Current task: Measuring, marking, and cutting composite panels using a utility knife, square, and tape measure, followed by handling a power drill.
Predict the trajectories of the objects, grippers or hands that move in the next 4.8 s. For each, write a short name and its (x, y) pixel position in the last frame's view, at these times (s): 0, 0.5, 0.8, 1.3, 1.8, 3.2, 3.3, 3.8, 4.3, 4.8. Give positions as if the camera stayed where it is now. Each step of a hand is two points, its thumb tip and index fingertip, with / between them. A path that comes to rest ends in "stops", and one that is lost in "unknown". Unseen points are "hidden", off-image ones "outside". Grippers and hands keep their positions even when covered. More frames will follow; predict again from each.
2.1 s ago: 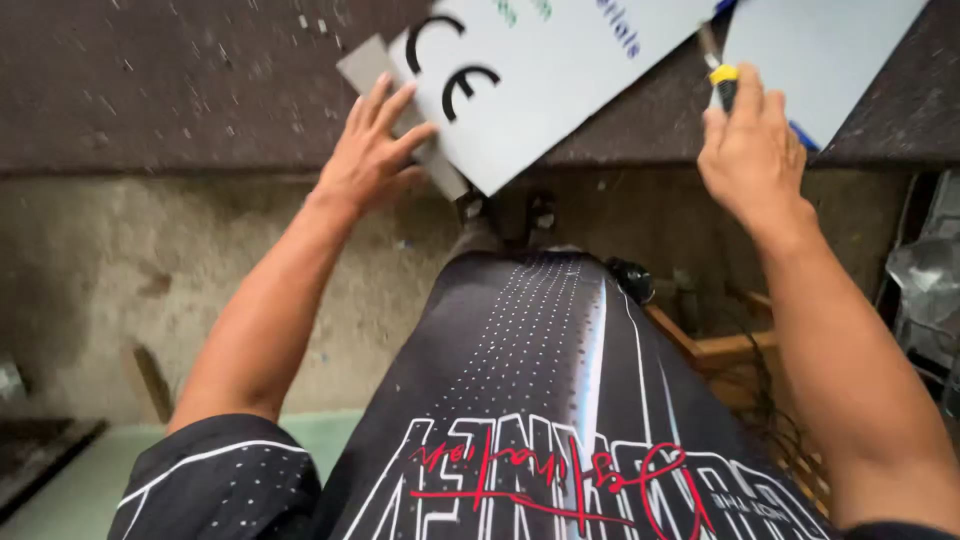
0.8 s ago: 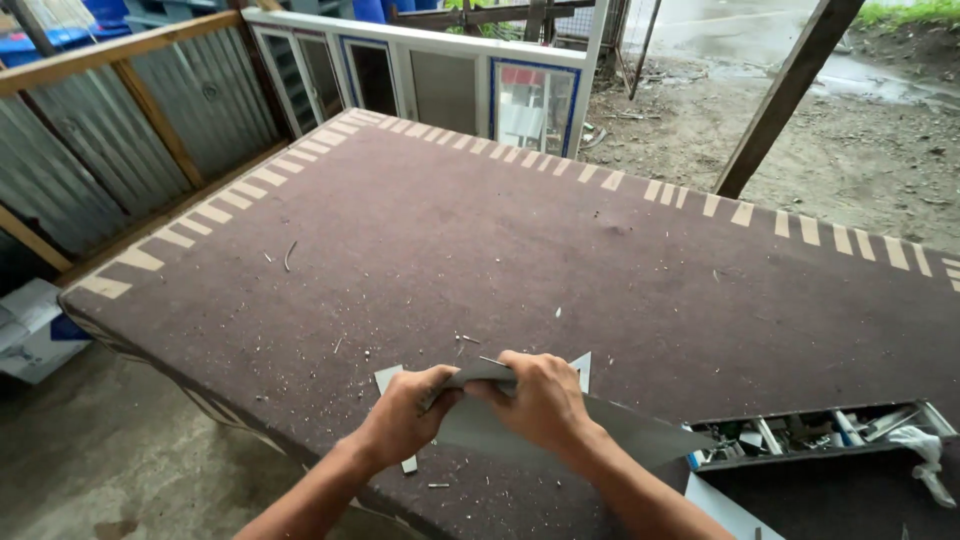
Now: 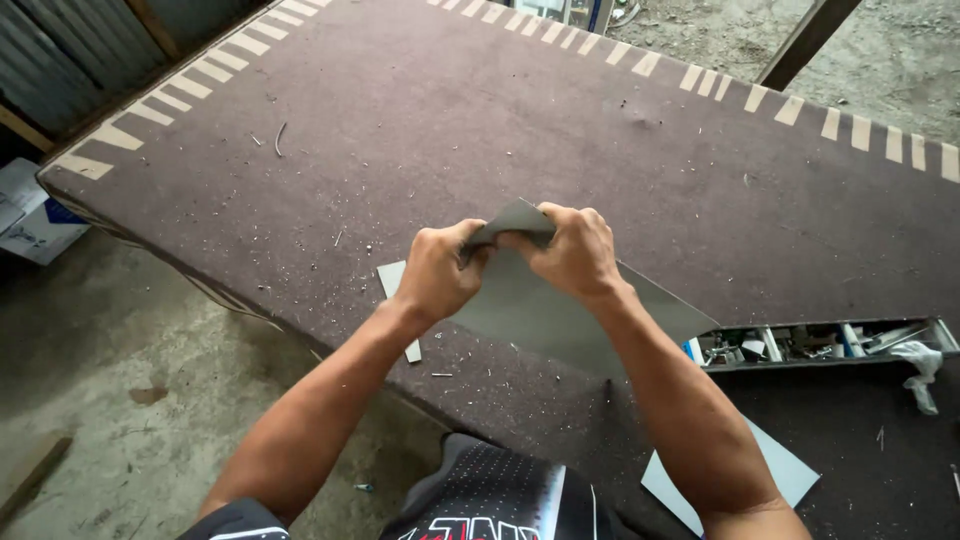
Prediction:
printed white composite panel: (562, 312) (572, 310) (561, 324) (535, 282) (521, 329) (578, 283) stops
plain tapered panel strip: (399, 300) (399, 300) (399, 300) (399, 300) hidden (432, 297) (466, 310) (852, 448) (915, 453) (859, 438)
tapered panel strip with black marks: hidden hidden hidden (454, 285) (397, 260) outside outside (853, 534) (845, 524) (858, 516)
left hand: (482, 250)/(492, 228) (488, 249)/(494, 235) (497, 245)/(496, 234) (469, 284)/(470, 266) (411, 278)/(410, 258) (424, 303)/(407, 299) (433, 310)/(428, 304) (669, 409)/(666, 390) (735, 433)/(734, 385) (732, 446)/(729, 410)
right hand: (504, 237)/(525, 222) (519, 233)/(541, 218) (529, 237)/(549, 223) (517, 352)/(519, 288) (454, 271)/(487, 265) outside outside outside outside outside

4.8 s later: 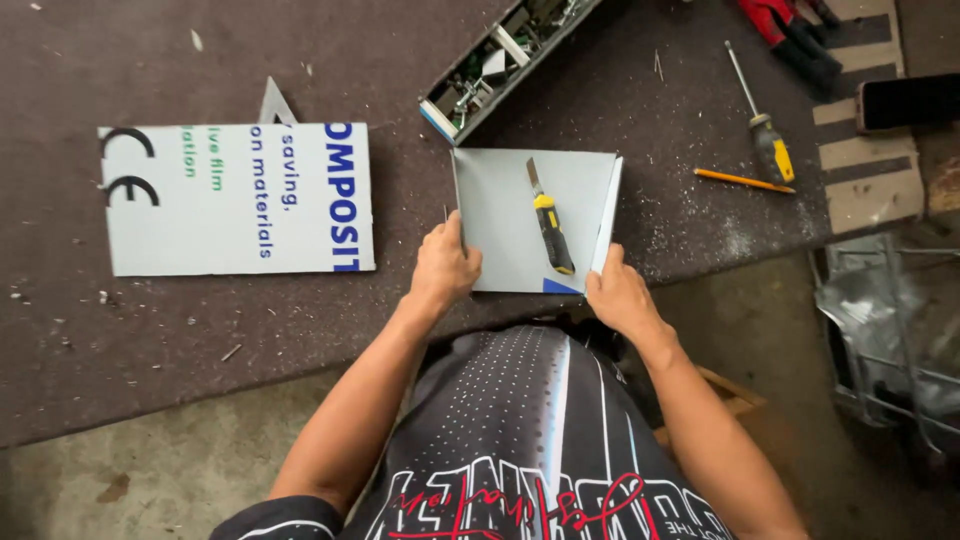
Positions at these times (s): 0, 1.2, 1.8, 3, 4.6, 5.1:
plain tapered panel strip: (456, 210) (458, 229) (466, 255) (453, 214) hidden hidden
tapered panel strip with black marks: (607, 214) (611, 235) (615, 237) (608, 232) (896, 412) (896, 412)
left hand: (469, 246)/(456, 212) (472, 220)/(445, 190) (462, 183)/(457, 180) (460, 244)/(450, 217) unknown
right hand: (595, 271)/(611, 259) (604, 258)/(614, 225) (605, 263)/(622, 226) (588, 269)/(617, 235) outside outside

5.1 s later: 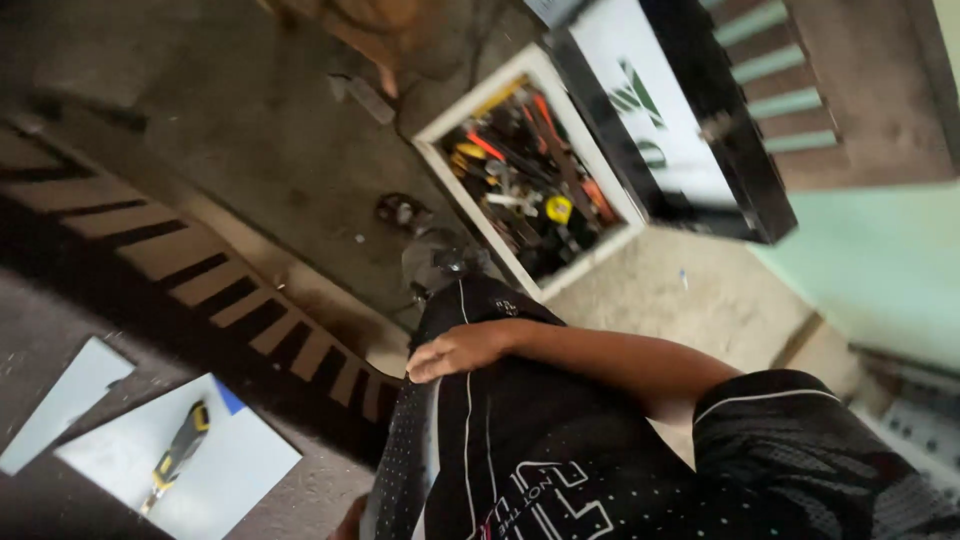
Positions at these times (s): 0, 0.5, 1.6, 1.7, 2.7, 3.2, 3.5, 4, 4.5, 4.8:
yellow tape measure: (558, 208) (558, 208) (510, 238) (523, 232) (309, 488) (290, 539) (272, 509) outside outside outside
right hand: (418, 380)/(410, 375) (482, 368)/(471, 368) (494, 235)/(498, 239) (506, 233)/(515, 236) (328, 465)/(296, 488) (316, 527)/(317, 525) (283, 521)/(311, 527) outside outside outside

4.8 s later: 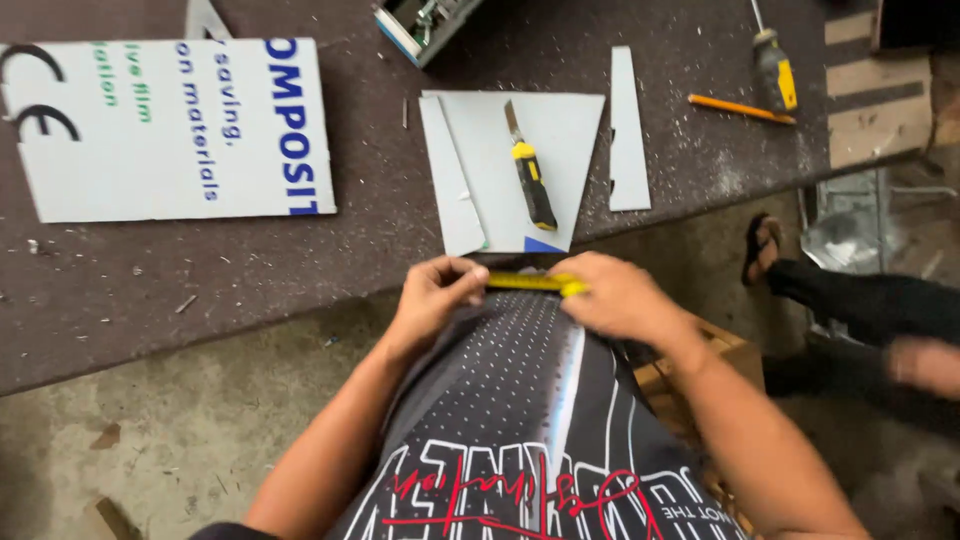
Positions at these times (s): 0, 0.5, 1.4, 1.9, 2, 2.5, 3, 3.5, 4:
plain tapered panel strip: (451, 177) (446, 181) (457, 176) (440, 191) (437, 190) (443, 194) (404, 194) (384, 197) (407, 178)
yellow tape measure: (570, 285) (611, 274) (568, 269) (629, 272) (631, 269) (630, 262) (611, 277) (622, 263) (602, 268)
left hand: (486, 275)/(488, 279) (475, 215)/(430, 166) (471, 216)/(447, 158) (464, 227)/(432, 170) (465, 229)/(434, 174) (463, 224)/(429, 173) (437, 222)/(409, 179) (429, 235)/(408, 190) (437, 210)/(415, 163)
right hand: (563, 300)/(553, 274) (604, 275)/(609, 272) (552, 273)/(562, 264) (609, 272)/(622, 266) (609, 268)/(619, 264) (610, 262)/(617, 260) (590, 279)/(598, 272) (603, 269)/(609, 259) (585, 268)/(593, 260)

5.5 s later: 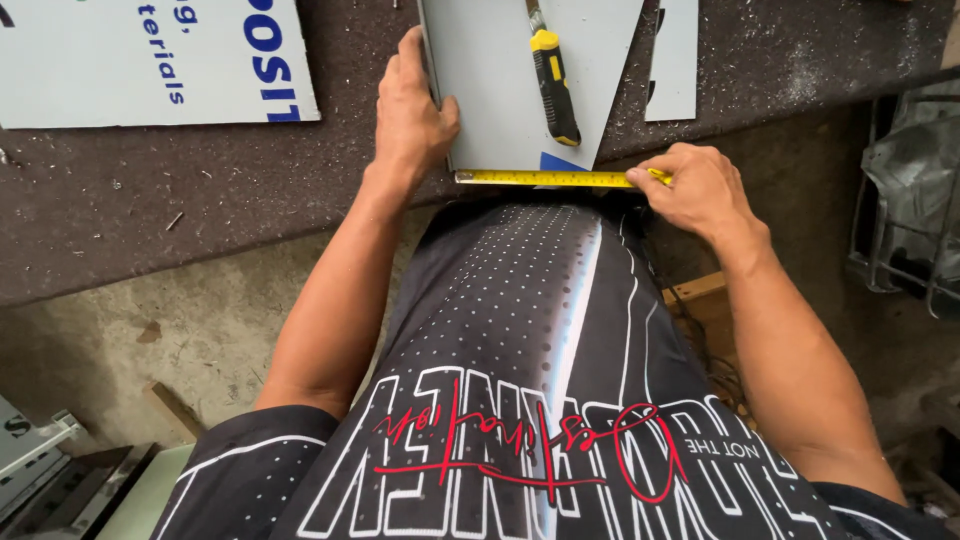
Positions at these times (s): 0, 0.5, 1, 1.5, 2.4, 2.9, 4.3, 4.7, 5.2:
plain tapered panel strip: (432, 75) (438, 85) (444, 81) (447, 82) (439, 77) (439, 73) outside stops
yellow tape measure: (657, 179) (651, 175) (654, 170) (661, 175) (650, 173) (645, 194) (458, 307) (275, 239) (315, 116)
orange pencil: outside outside outside outside outside outside outside (812, 176) (510, 65)
left hand: (443, 96)/(417, 23) (440, 99)/(414, 27) (442, 98)/(415, 28) (448, 95)/(421, 21) (440, 91)/(412, 13) (446, 97)/(412, 16) (463, 248)/(474, 256) (296, 193)/(309, 201) (323, 116)/(342, 115)
right hand: (633, 175)/(640, 170) (631, 173)/(639, 170) (631, 171)/(640, 167) (639, 174)/(646, 170) (628, 171)/(636, 168) (621, 197)/(630, 194) (943, 122)/outside (684, 184)/(685, 216) (523, 123)/(559, 94)

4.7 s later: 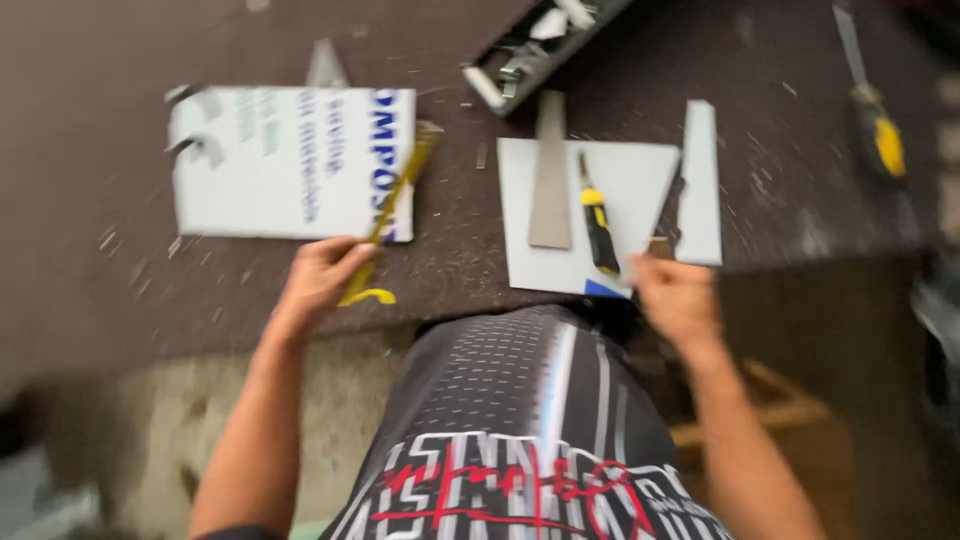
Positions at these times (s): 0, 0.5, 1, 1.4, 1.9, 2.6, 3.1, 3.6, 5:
yellow tape measure: (357, 279) (393, 202) (432, 177) (433, 177) (446, 175) (458, 170) (459, 166) (458, 163) (299, 246)
orange pencil: (658, 249) (571, 202) (579, 171) (583, 163) (565, 142) (572, 135) (569, 135) (568, 134) hidden
left hand: (376, 250)/(382, 256) (398, 202)/(410, 202) (436, 179)/(446, 178) (440, 179)/(449, 174) (442, 175)/(459, 170) (454, 168)/(462, 167) (451, 166)/(459, 166) (450, 168)/(458, 165) (316, 245)/(330, 244)
right hand: (642, 260)/(648, 284) (532, 213)/(559, 195) (552, 170)/(566, 170) (551, 163)/(567, 167) (536, 157)/(573, 166) (547, 162)/(578, 164) (544, 160)/(578, 156) (545, 160)/(580, 156) (452, 149)/(470, 151)

